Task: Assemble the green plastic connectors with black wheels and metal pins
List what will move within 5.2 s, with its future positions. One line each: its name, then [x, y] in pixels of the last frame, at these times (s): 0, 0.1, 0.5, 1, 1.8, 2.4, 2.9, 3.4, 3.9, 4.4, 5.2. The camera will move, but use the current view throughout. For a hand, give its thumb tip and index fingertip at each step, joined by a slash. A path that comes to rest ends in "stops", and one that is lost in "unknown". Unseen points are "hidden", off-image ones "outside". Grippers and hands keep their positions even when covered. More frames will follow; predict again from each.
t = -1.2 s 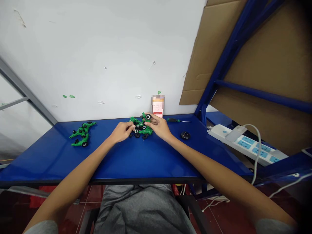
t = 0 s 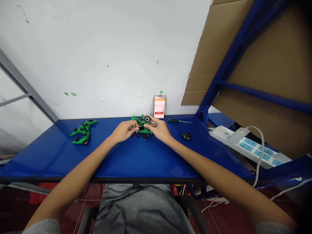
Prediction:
left hand: [138, 128]/[138, 130] [138, 127]/[137, 131] [139, 129]/[139, 130] [140, 129]/[138, 132] [140, 128]/[137, 133] [139, 130]/[139, 129] [138, 127]/[137, 133] [138, 128]/[135, 133] [135, 128]/[135, 129] [135, 125]/[128, 132] [140, 131]/[140, 125]

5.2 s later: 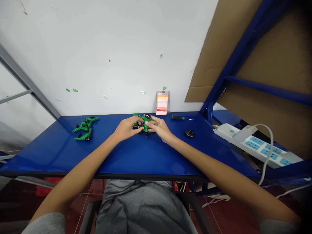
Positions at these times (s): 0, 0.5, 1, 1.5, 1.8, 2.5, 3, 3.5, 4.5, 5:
green toy scooter body: [146, 122] [150, 116] [152, 118] [148, 123] [148, 121] [148, 124] [152, 120] [153, 121] [150, 124] [150, 123]
small purple-handled screwdriver: hidden hidden hidden hidden hidden hidden [137, 117] [144, 121] [144, 125] [144, 125]
left hand: [142, 127]/[143, 122] [137, 124]/[139, 118] [134, 123]/[139, 122] [143, 126]/[143, 122] [142, 125]/[141, 123] [143, 127]/[145, 119] [138, 119]/[141, 120] [142, 122]/[145, 126] [142, 125]/[143, 130] [145, 124]/[144, 130]
right hand: [144, 122]/[143, 117] [148, 118]/[147, 114] [150, 118]/[149, 116] [142, 126]/[144, 122] [144, 123]/[146, 121] [143, 127]/[142, 122] [147, 122]/[148, 118] [151, 122]/[148, 120] [147, 125]/[147, 124] [148, 126]/[147, 124]

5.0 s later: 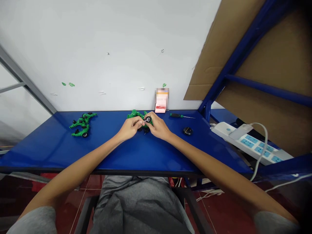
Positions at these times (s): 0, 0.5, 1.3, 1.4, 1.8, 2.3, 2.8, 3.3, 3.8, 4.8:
small purple-handled screwdriver: [143, 122] [139, 116] [135, 116] [137, 114] [143, 117] [144, 121] [139, 117] [138, 120] [139, 118] [138, 115]
left hand: [144, 121]/[143, 126] [140, 115]/[140, 121] [134, 116]/[138, 116] [136, 116]/[139, 117] [145, 125]/[147, 118] [144, 124]/[141, 123] [141, 120]/[138, 122] [140, 123]/[141, 122] [144, 124]/[143, 119] [137, 117]/[138, 121]

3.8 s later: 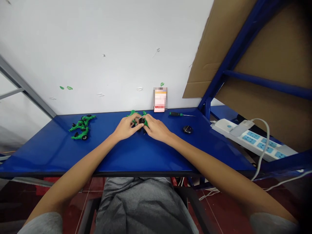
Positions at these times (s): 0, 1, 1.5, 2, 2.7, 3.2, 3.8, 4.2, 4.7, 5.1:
green toy scooter body: [144, 122] [151, 118] [148, 120] [148, 120] [149, 121] [148, 118] [151, 116] [150, 117] [149, 120] [144, 124]
small white plastic ring: hidden [150, 117] [147, 120] [147, 119] [148, 119] [147, 117] [140, 115] hidden hidden hidden
left hand: [143, 124]/[142, 120] [136, 118]/[137, 122] [139, 123]/[139, 129] [140, 123]/[141, 128] [141, 122]/[142, 127] [142, 120]/[140, 126] [134, 118]/[139, 114] [132, 123]/[141, 119] [134, 119]/[137, 119] [143, 127]/[145, 120]
right hand: [144, 125]/[143, 123] [148, 121]/[146, 118] [147, 123]/[144, 121] [146, 123]/[144, 121] [144, 122]/[144, 121] [142, 120]/[143, 118] [150, 120]/[148, 117] [150, 121]/[148, 118] [147, 123]/[144, 119] [143, 128]/[138, 114]

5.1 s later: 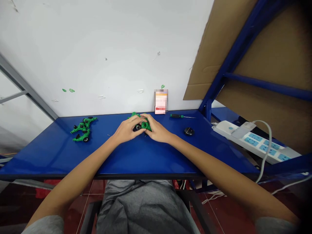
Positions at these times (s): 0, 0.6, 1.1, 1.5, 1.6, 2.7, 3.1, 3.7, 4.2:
green toy scooter body: [146, 125] [144, 118] [145, 120] [146, 119] [147, 118] [152, 115] [148, 121] [141, 116] [136, 118]
small purple-handled screwdriver: hidden hidden hidden [127, 115] [128, 115] hidden [131, 116] [124, 113] [122, 111]
left hand: [145, 128]/[146, 122] [138, 122]/[137, 117] [140, 122]/[139, 121] [139, 119]/[139, 116] [139, 119]/[139, 116] [136, 119]/[136, 117] [140, 121]/[141, 117] [133, 116]/[132, 115] [127, 111]/[128, 115]
right hand: [145, 129]/[139, 115] [144, 122]/[144, 118] [143, 124]/[144, 122] [145, 120]/[146, 119] [146, 119]/[147, 118] [146, 118]/[147, 115] [142, 126]/[145, 121] [146, 122]/[147, 114] [148, 125]/[145, 122]

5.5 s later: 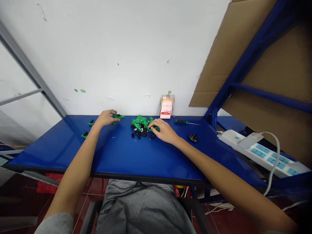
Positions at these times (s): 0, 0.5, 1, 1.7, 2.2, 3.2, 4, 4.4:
small purple-handled screwdriver: [113, 112] [130, 117] [155, 122] [153, 124] [153, 123] [153, 123] [156, 126] [154, 127]
green toy scooter with black wheels: [115, 117] [140, 120] [140, 119] [140, 120] [140, 120] [141, 120] [135, 119] [138, 120]
left hand: [119, 120]/[117, 114] [143, 121]/[136, 123] [143, 118]/[140, 120] [144, 119]/[140, 118] [144, 119]/[141, 121] [144, 120]/[138, 115] [138, 115]/[135, 120] [140, 118]/[136, 121]
right hand: [152, 128]/[149, 129] [144, 133]/[146, 128] [148, 124]/[149, 122] [149, 124]/[151, 124] [150, 122]/[152, 126] [150, 123]/[148, 121] [151, 126]/[148, 126] [152, 127]/[147, 128]

